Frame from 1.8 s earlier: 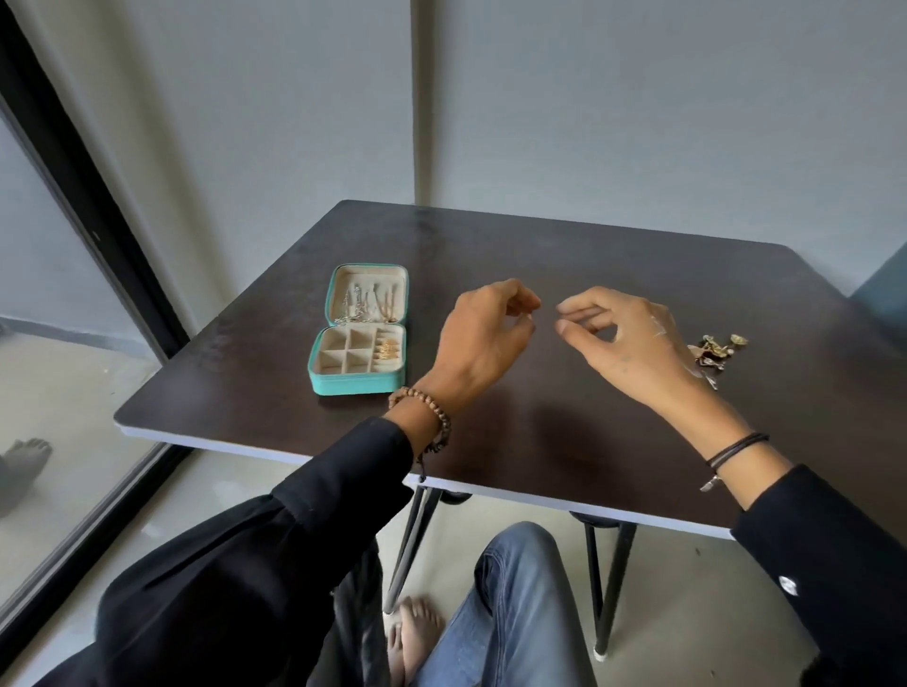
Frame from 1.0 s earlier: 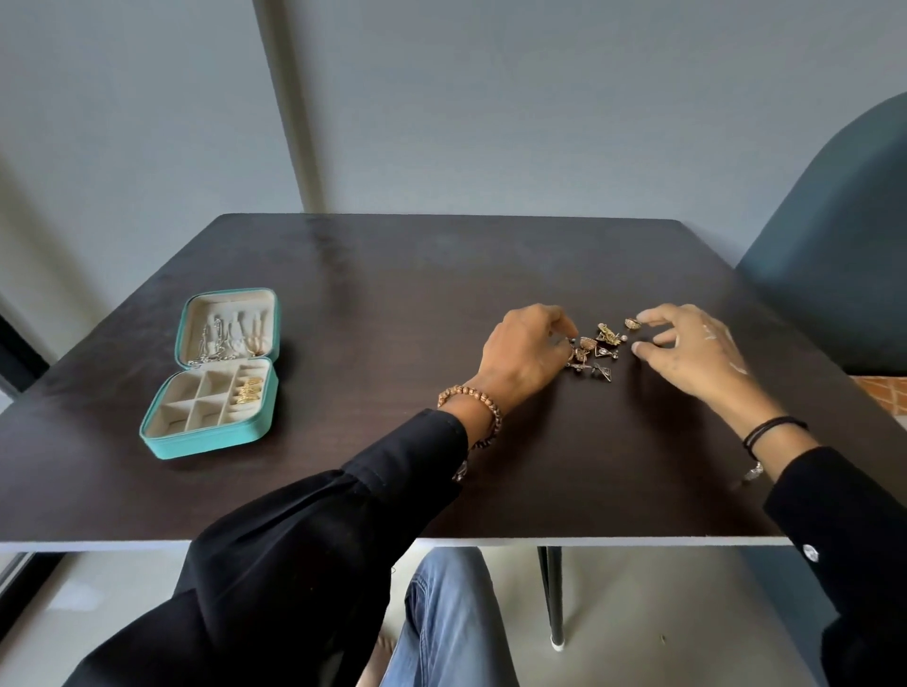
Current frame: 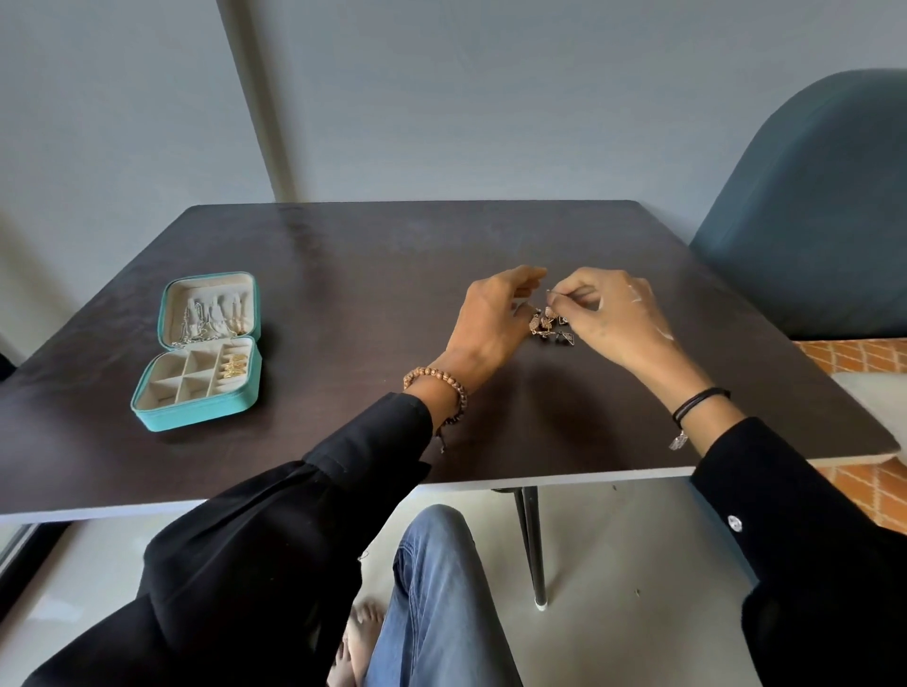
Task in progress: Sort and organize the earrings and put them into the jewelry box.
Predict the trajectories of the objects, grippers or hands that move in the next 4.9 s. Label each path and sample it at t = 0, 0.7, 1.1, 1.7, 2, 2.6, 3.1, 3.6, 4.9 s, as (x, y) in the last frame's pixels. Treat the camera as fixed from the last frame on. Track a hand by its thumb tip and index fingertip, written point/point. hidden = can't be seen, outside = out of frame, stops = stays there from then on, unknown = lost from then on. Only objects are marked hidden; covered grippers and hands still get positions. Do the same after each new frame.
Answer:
small gold ring: (550, 295) (374, 338) (262, 359) (166, 355) (165, 366) (210, 381) (215, 391) (221, 390) hidden
left hand: (517, 308)/(536, 274) (379, 342)/(377, 333) (265, 365)/(260, 348) (171, 366)/(146, 342) (167, 372)/(142, 351) (181, 404)/(163, 383) (179, 404)/(163, 385) (177, 398)/(161, 380) (494, 350)/(493, 329)
right hand: (551, 293)/(550, 297) (390, 338)/(385, 332) (281, 362)/(275, 350) (173, 367)/(177, 339) (175, 369)/(166, 350) (221, 379)/(213, 369) (227, 387)/(211, 383) (237, 386)/(226, 380) (535, 353)/(538, 330)

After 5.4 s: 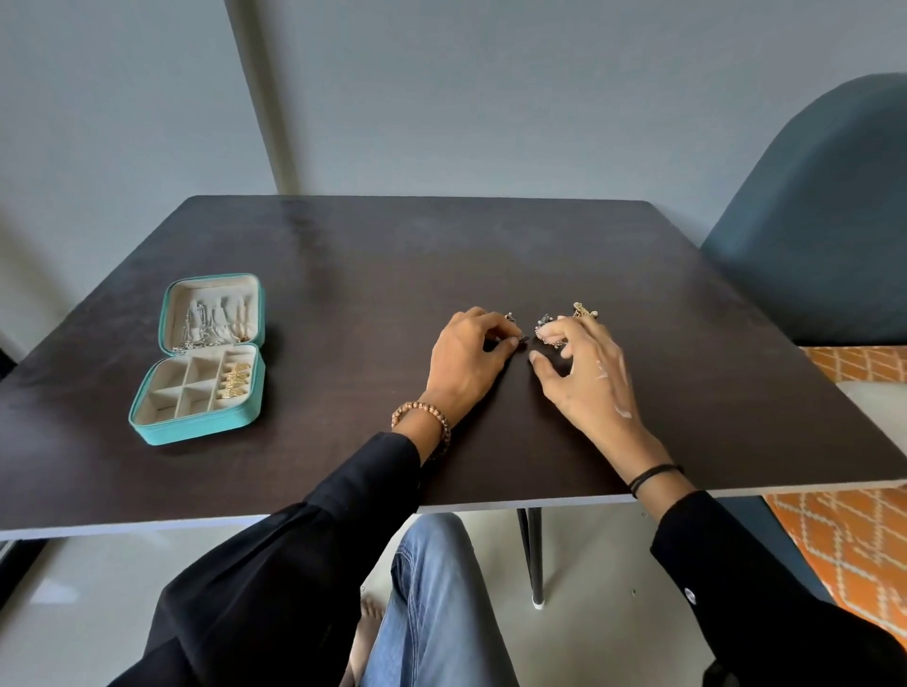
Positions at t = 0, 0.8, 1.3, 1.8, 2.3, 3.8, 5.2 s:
silver dangling earring: (510, 317) (509, 317) (506, 321) (503, 325) (499, 325) (457, 307) (365, 288)
silver dangling earring: (544, 322) (544, 322) (544, 322) (544, 322) (549, 325) (524, 307) (393, 285)
left hand: (512, 339)/(516, 335) (503, 341)/(519, 330) (505, 333)/(521, 322) (507, 310)/(506, 307) (501, 312)/(501, 309) (463, 284)/(466, 281) (366, 249)/(378, 251)
right hand: (536, 358)/(542, 338) (519, 351)/(524, 345) (527, 332)/(533, 341) (589, 331)/(585, 312) (562, 344)/(561, 316) (540, 274)/(533, 274) (394, 238)/(386, 251)

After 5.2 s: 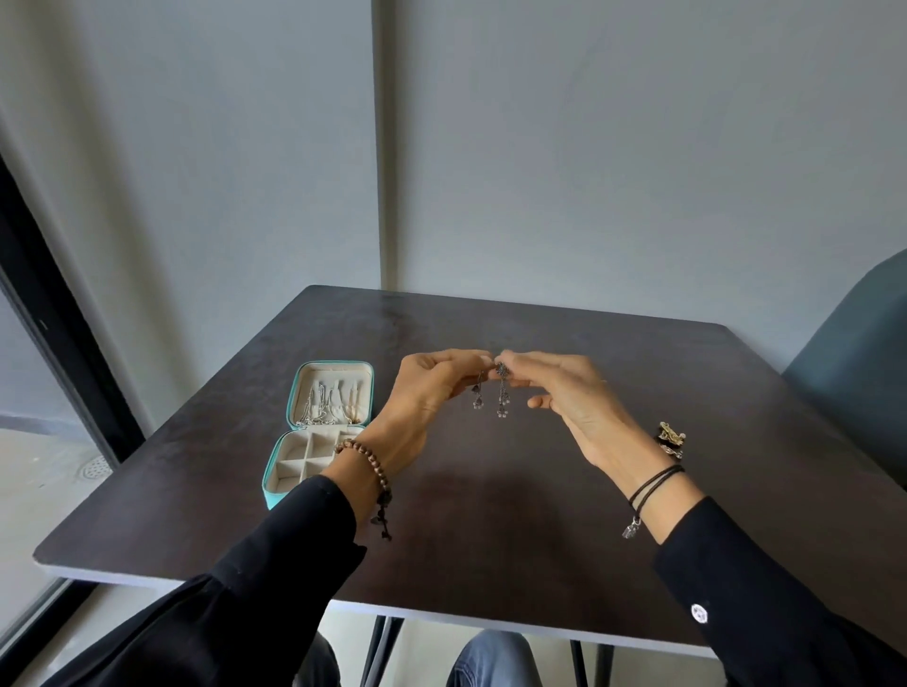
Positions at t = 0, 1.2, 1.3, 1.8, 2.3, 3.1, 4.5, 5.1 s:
round peach earring: hidden hidden hidden hidden (629, 462) (604, 437) (526, 444) (500, 448)
round peach earring: (701, 472) (701, 472) (701, 472) (701, 472) (707, 470) (706, 459) (544, 460) (525, 464)
left hand: (482, 358)/(490, 359) (472, 362)/(476, 367) (477, 361)/(482, 366) (570, 409)/(571, 410) (615, 458)/(637, 447) (611, 430)/(608, 435) (535, 442)/(531, 447) (505, 452)/(505, 447)
right hand: (509, 352)/(498, 361) (502, 366)/(499, 369) (510, 366)/(506, 366) (596, 398)/(590, 399) (665, 456)/(667, 451) (670, 431)/(663, 432) (537, 430)/(524, 428) (526, 441)/(515, 431)

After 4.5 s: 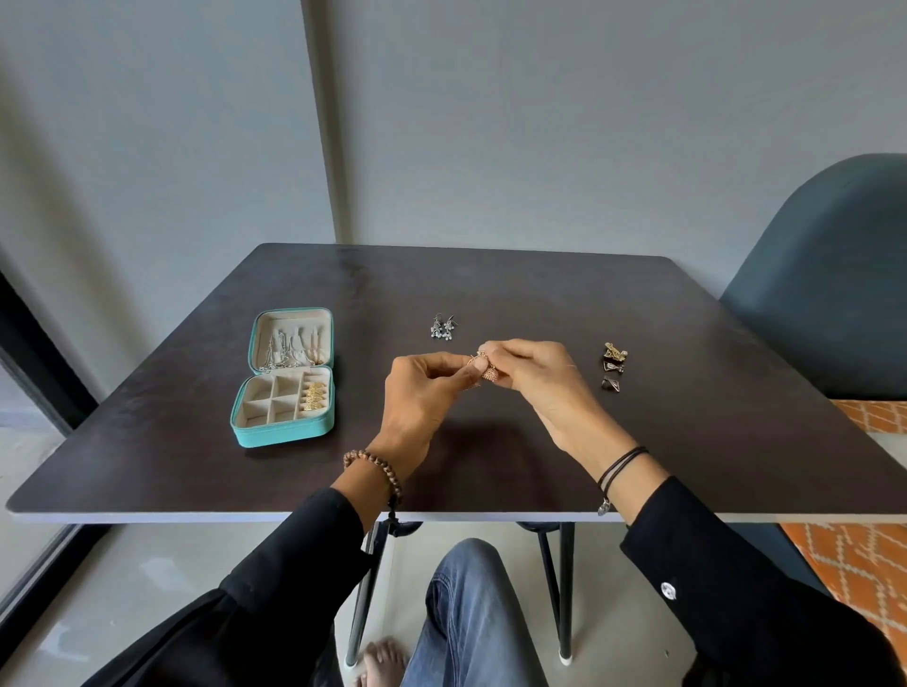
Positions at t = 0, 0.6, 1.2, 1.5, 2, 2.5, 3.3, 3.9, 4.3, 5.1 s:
round peach earring: (479, 364) (457, 371) (448, 374) (446, 361) (442, 359) (449, 351) (445, 358) stops
round peach earring: (486, 361) (475, 369) (467, 379) (458, 359) (448, 358) stops
triangular metal earring: (611, 384) (611, 384) (611, 384) (611, 384) (611, 384) (611, 384) (611, 384) (618, 382) (597, 377) (553, 365)
triangular metal earring: (612, 367) (612, 367) (612, 367) (612, 367) (612, 367) (612, 367) (612, 367) (612, 368) (613, 368) (574, 366)
left hand: (485, 360)/(483, 366) (460, 372)/(460, 369) (450, 380)/(446, 367) (446, 362)/(442, 351) (432, 347)/(438, 341) (434, 347)/(445, 336) (587, 384)/(595, 378) (622, 377)/(608, 379) (616, 375)/(607, 377) (555, 362)/(555, 359)
right hand: (488, 351)/(477, 351) (479, 362)/(468, 354) (466, 376)/(463, 363) (453, 362)/(455, 352) (446, 344)/(446, 339) (474, 347)/(469, 349) (623, 377)/(630, 360) (619, 369)/(622, 365) (623, 367)/(621, 366) (576, 358)/(575, 356)

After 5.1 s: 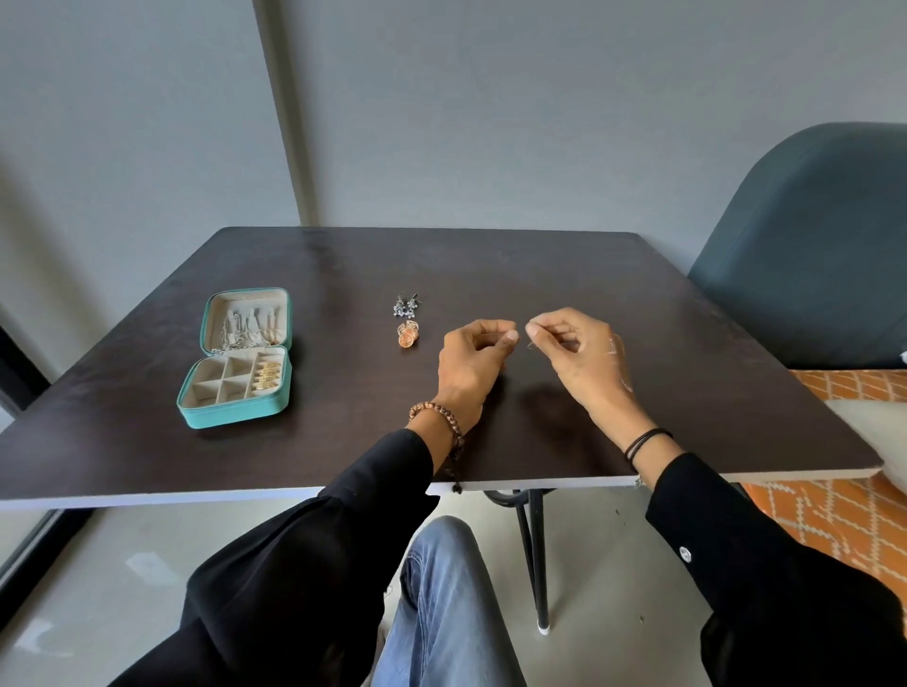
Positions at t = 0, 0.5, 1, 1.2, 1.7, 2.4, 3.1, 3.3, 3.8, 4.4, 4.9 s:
triangular metal earring: (510, 337) (466, 340) (418, 342) (405, 348) (396, 353) (399, 372) stops
triangular metal earring: (530, 337) (488, 340) (443, 344) (435, 346) (408, 353) (409, 374) stops
left hand: (512, 333)/(513, 330) (455, 330)/(452, 328) (417, 323)/(429, 329) (387, 324)/(413, 330) (395, 353)/(395, 347) (398, 337)/(401, 342) (541, 332)/(548, 326) (567, 330)/(572, 315) (569, 320)/(576, 312) (570, 321)/(575, 311) (570, 320)/(579, 321)
right hand: (532, 329)/(532, 326) (462, 329)/(457, 329) (438, 317)/(434, 326) (446, 301)/(427, 327) (405, 359)/(402, 348) (439, 353)/(435, 349) (576, 337)/(593, 324) (577, 330)/(584, 319) (580, 324)/(580, 322) (604, 307)/(606, 312) (596, 314)/(587, 306)

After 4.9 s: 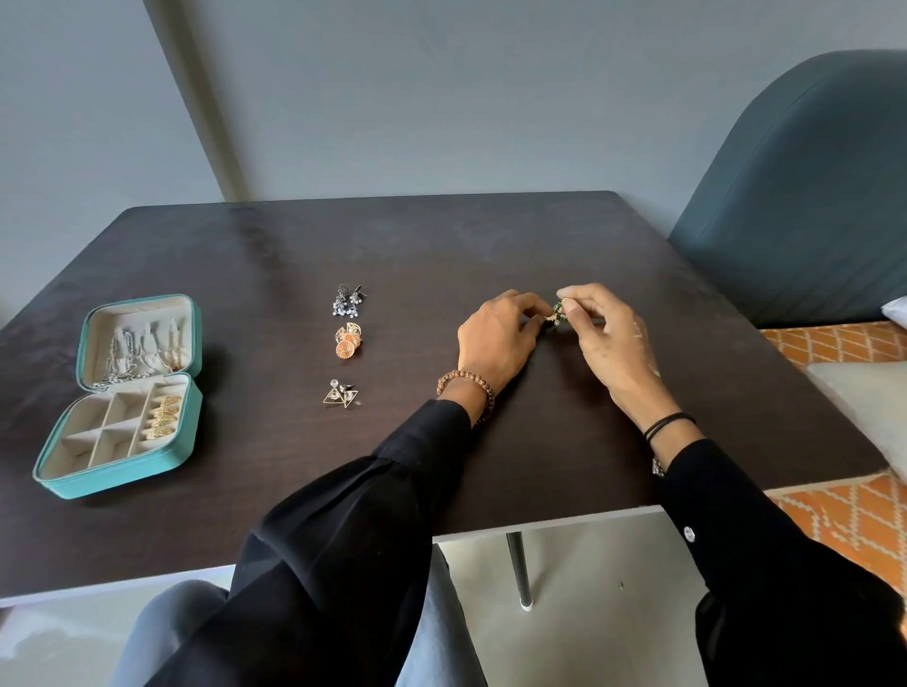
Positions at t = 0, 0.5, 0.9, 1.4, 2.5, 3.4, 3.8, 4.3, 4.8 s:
gold earring with dark beads: (550, 319) (539, 318) (527, 312) (411, 318) (229, 349) (101, 381) (17, 380) (47, 400) (90, 415)
gold earring with dark beads: (560, 312) (550, 313) (541, 310) (437, 336) (270, 350) (118, 381) (66, 394) (78, 425) (85, 428)
left hand: (539, 313)/(550, 313) (538, 314)/(541, 309) (523, 311)/(535, 310) (402, 299)/(412, 289) (141, 301)/(237, 323) (68, 377)/(79, 360) outside (21, 384)/(30, 376) (65, 394)/(71, 390)
right hand: (569, 303)/(559, 295) (560, 306)/(555, 300) (545, 315)/(539, 308) (429, 323)/(426, 315) (276, 281)/(259, 330) (121, 384)/(106, 360) (62, 393)/(56, 369) (76, 424)/(72, 411) (112, 399)/(100, 388)

